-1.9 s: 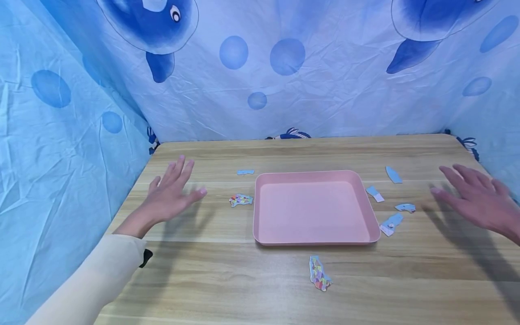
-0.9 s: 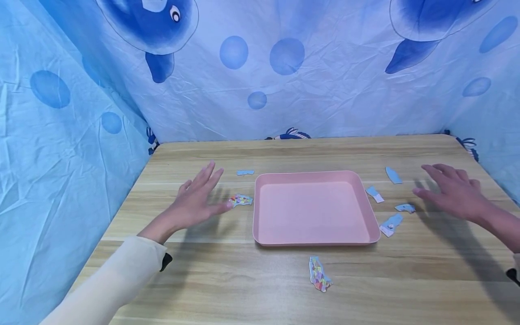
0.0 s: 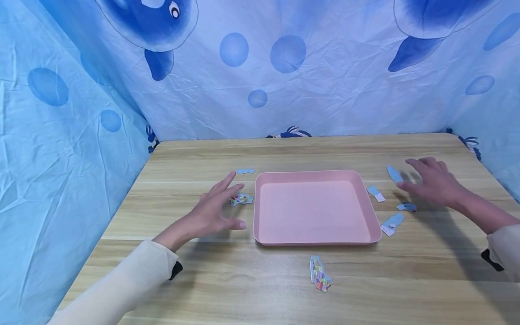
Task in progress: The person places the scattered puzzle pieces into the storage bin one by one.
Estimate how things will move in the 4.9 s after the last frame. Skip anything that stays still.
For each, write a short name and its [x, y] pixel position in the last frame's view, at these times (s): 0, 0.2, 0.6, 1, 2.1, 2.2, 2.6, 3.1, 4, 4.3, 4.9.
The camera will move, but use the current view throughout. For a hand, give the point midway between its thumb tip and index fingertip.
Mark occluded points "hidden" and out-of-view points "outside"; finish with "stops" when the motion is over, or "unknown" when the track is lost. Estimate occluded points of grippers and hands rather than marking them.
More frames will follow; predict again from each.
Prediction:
left hand: [239, 205] [243, 209] [252, 215] [254, 219] [255, 223] stops
right hand: [402, 173] [399, 173] [396, 173] [395, 173] [390, 173] [390, 174] [389, 174] [387, 178] [394, 180] [395, 181] [395, 184]

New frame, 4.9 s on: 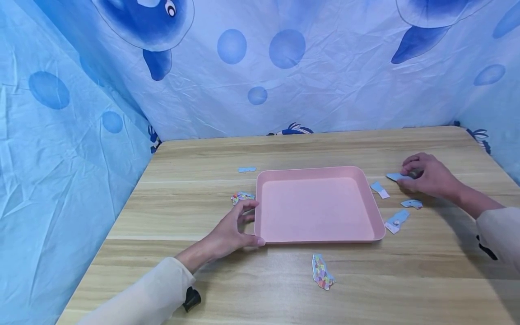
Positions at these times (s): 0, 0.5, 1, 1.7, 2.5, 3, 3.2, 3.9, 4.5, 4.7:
pointed light blue puzzle piece: [397, 177] [393, 166] [377, 162] [362, 157] [328, 154] [305, 159] [298, 163] [284, 176] [281, 189] [281, 191]
right hand: [399, 181] [397, 169] [381, 164] [363, 158] [330, 156] [305, 161] [298, 166] [283, 179] [280, 191] [279, 194]

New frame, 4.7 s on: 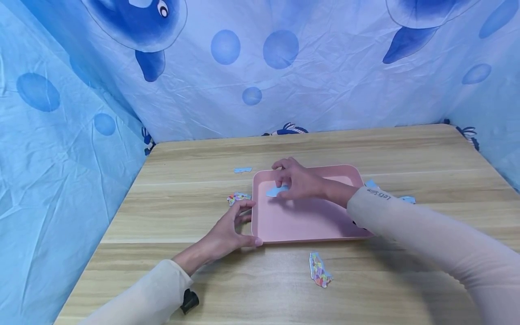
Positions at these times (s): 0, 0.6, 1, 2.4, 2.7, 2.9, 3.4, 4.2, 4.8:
right hand: [275, 194] [276, 197] [277, 201] [273, 195] [277, 195] [280, 194] [284, 183] [316, 161] [343, 156]

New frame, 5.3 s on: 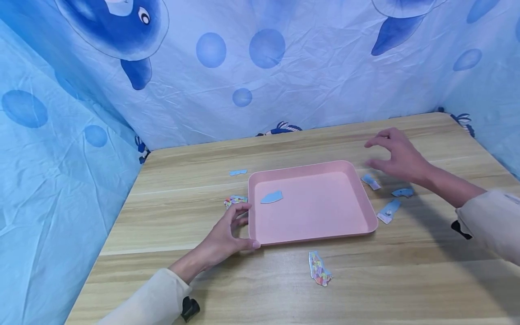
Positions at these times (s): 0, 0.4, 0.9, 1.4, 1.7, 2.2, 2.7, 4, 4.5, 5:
short blue and white puzzle piece: [371, 181] [371, 181] [371, 181] [371, 181] [371, 181] [371, 181] [369, 181] [372, 173] [370, 167] [363, 162]
right hand: [364, 155] [372, 164] [372, 170] [371, 178] [371, 181] [370, 182] [368, 181] [372, 177] [371, 170] [365, 166]

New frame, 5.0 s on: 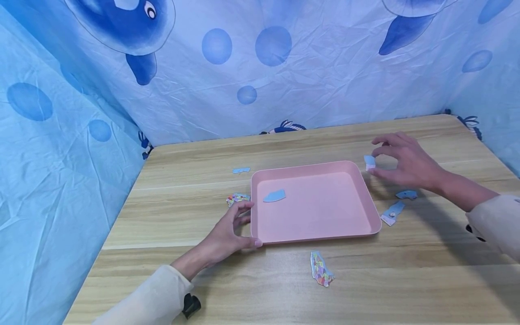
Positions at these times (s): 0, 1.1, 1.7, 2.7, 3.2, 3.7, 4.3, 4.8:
short blue and white puzzle piece: [370, 162] [323, 162] [297, 172] [287, 182] [293, 186] stops
right hand: [370, 166] [322, 164] [296, 174] [286, 183] [293, 191] [296, 194] [289, 189] [299, 175]

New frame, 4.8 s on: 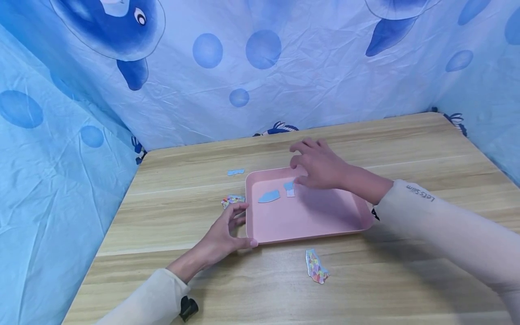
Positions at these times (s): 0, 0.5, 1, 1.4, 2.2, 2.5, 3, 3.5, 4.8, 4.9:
right hand: [291, 176] [313, 170] [335, 167] [361, 170] [397, 184] [396, 190] [398, 194] [399, 197] [405, 195] [404, 192]

